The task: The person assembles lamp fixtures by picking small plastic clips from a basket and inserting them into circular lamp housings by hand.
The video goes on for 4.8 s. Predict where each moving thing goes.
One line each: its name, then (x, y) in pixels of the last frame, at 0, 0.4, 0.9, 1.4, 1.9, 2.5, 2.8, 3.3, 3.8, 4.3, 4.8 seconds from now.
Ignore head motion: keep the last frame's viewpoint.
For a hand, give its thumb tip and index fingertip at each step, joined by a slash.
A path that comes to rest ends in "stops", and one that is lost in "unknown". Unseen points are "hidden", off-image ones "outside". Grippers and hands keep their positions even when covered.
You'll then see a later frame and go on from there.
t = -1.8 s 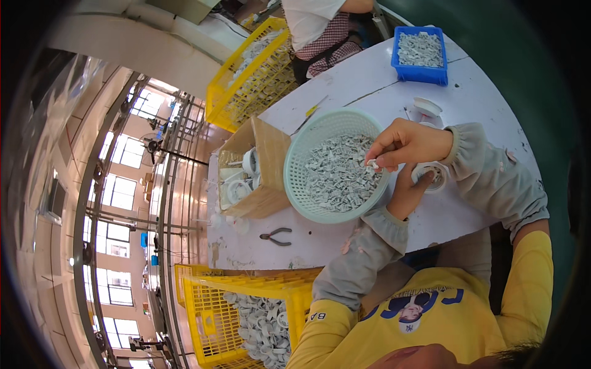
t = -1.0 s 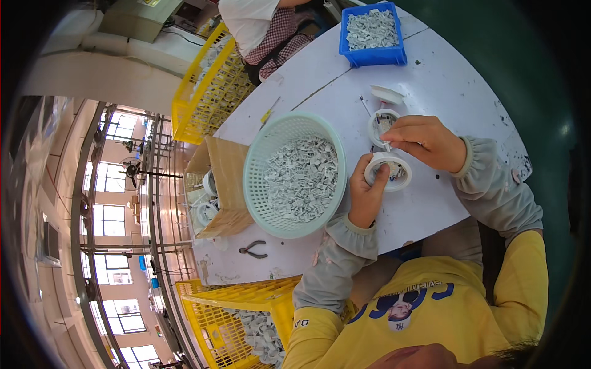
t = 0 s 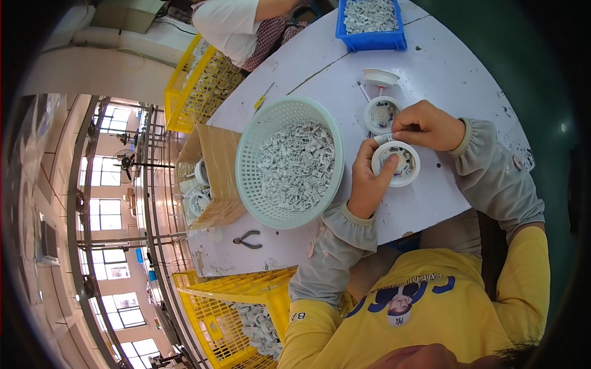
left hand: (397, 157)/(389, 143) (394, 155)/(387, 144) (397, 163)/(393, 156) (396, 160)/(393, 153) (381, 155)/(387, 158) (378, 157)/(387, 162) (376, 158)/(386, 160) (377, 156)/(386, 159) (377, 155)/(385, 160) (380, 156)/(384, 164) (363, 162)/(381, 152)
right hand: (400, 141)/(400, 137) (399, 142)/(398, 144) (402, 148)/(400, 152) (404, 160)/(403, 151) (401, 161)/(399, 153) (400, 165)/(400, 158) (400, 165)/(400, 161) (399, 163)/(398, 161) (398, 162)/(399, 159) (399, 162)/(399, 161) (398, 141)/(386, 138)

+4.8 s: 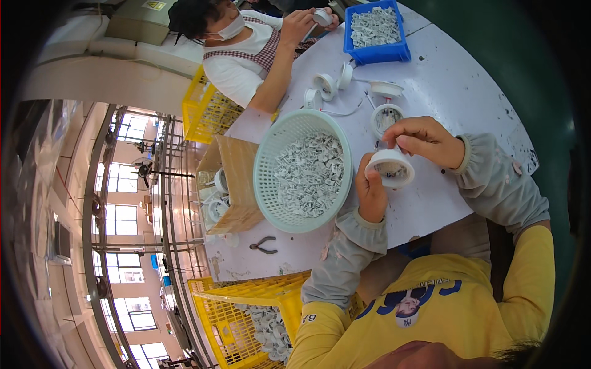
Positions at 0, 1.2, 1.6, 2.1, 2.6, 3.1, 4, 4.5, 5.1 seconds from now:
white round lamp housing with wire: (391, 170) (385, 170) (363, 113) hidden hidden hidden hidden hidden hidden
white round lamp housing with wire: (387, 120) (387, 120) (387, 120) (387, 120) (388, 125) (405, 167) (388, 172) (376, 176) (382, 167)
small white plastic clip: hidden hidden hidden hidden hidden hidden hidden (397, 77) (412, 101)
left hand: (369, 170)/(387, 160) (358, 168)/(381, 146) (372, 155)/(388, 146) (380, 152)/(394, 154) (382, 152)/(373, 141) (391, 158)/(388, 149) (382, 161)/(382, 151) (370, 157)/(384, 151) (373, 158)/(378, 155)
right hand: (400, 149)/(390, 147) (403, 163)/(396, 153) (389, 160)/(380, 158) outside/(239, 368) (403, 122)/(390, 105) (353, 164)/(343, 152) (313, 194)/(315, 194) (402, 83)/(400, 90) (421, 107)/(419, 115)

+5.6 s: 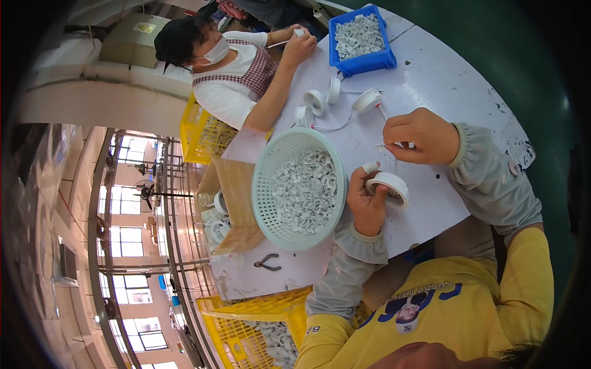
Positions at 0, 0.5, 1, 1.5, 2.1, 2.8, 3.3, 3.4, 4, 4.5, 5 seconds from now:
white round lamp housing with wire: (389, 189) (391, 197) (390, 194) (386, 174) (387, 182) (389, 185) (389, 180) (389, 181) (390, 186) stops
small white plastic clip: (381, 146) (381, 168) (380, 154) (383, 152) (380, 160) (381, 163) hidden hidden hidden hidden hidden
left hand: (384, 181)/(373, 164) (370, 172)/(375, 167) (375, 176)/(378, 170) (379, 169)/(378, 162) (387, 171)/(386, 165) (387, 175)/(385, 167) (385, 172)/(383, 164) (385, 172)/(383, 164) (370, 169)/(383, 176) (371, 173)/(384, 181) (370, 174)/(383, 179)
right hand: (394, 150)/(398, 146) (396, 168)/(398, 165) (393, 160)/(392, 157) (395, 152)/(397, 155) (395, 161)/(396, 165) (397, 164)/(393, 169) (394, 172)/(401, 163) (395, 171)/(401, 163) (394, 177)/(397, 172) (397, 179)/(401, 175) (395, 180)/(402, 173)

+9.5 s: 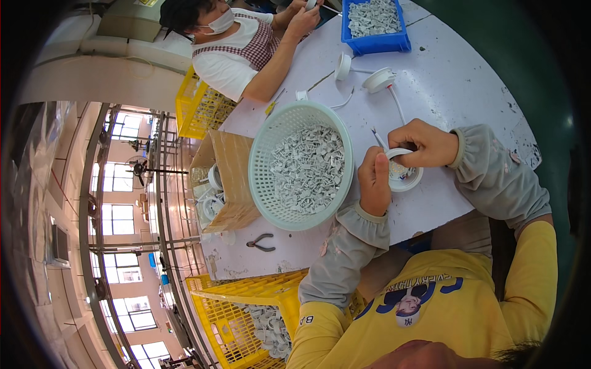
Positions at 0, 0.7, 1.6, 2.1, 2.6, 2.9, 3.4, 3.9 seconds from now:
left hand: (380, 154)/(387, 165) (378, 155)/(389, 163) (399, 157)/(399, 157) (417, 146)/(408, 127) (418, 156)/(414, 133) (408, 156)/(397, 138) (406, 157)/(395, 132) (401, 150)/(405, 144)
right hand: (403, 162)/(404, 158) (403, 163)/(405, 159) (406, 138)/(413, 144) (210, 187)/(225, 186) (331, 174)/(322, 172) (333, 174)/(327, 170) (313, 175)/(310, 173) (335, 162)/(322, 150)

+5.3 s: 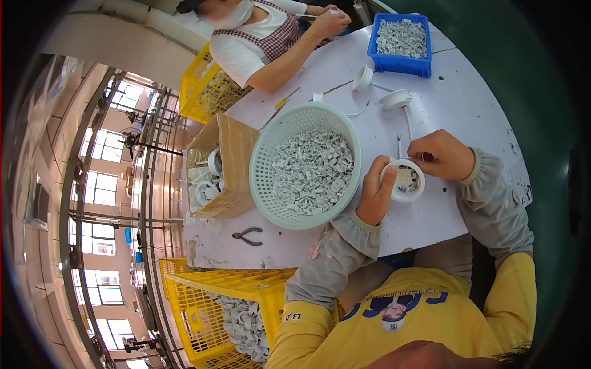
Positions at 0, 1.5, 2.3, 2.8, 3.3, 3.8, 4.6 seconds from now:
right hand: (418, 162)/(419, 159) (410, 163)/(409, 168) (410, 175)/(410, 169) (411, 178)/(409, 172) (409, 178)/(410, 173) (407, 175)/(409, 173) (409, 181)/(413, 177)

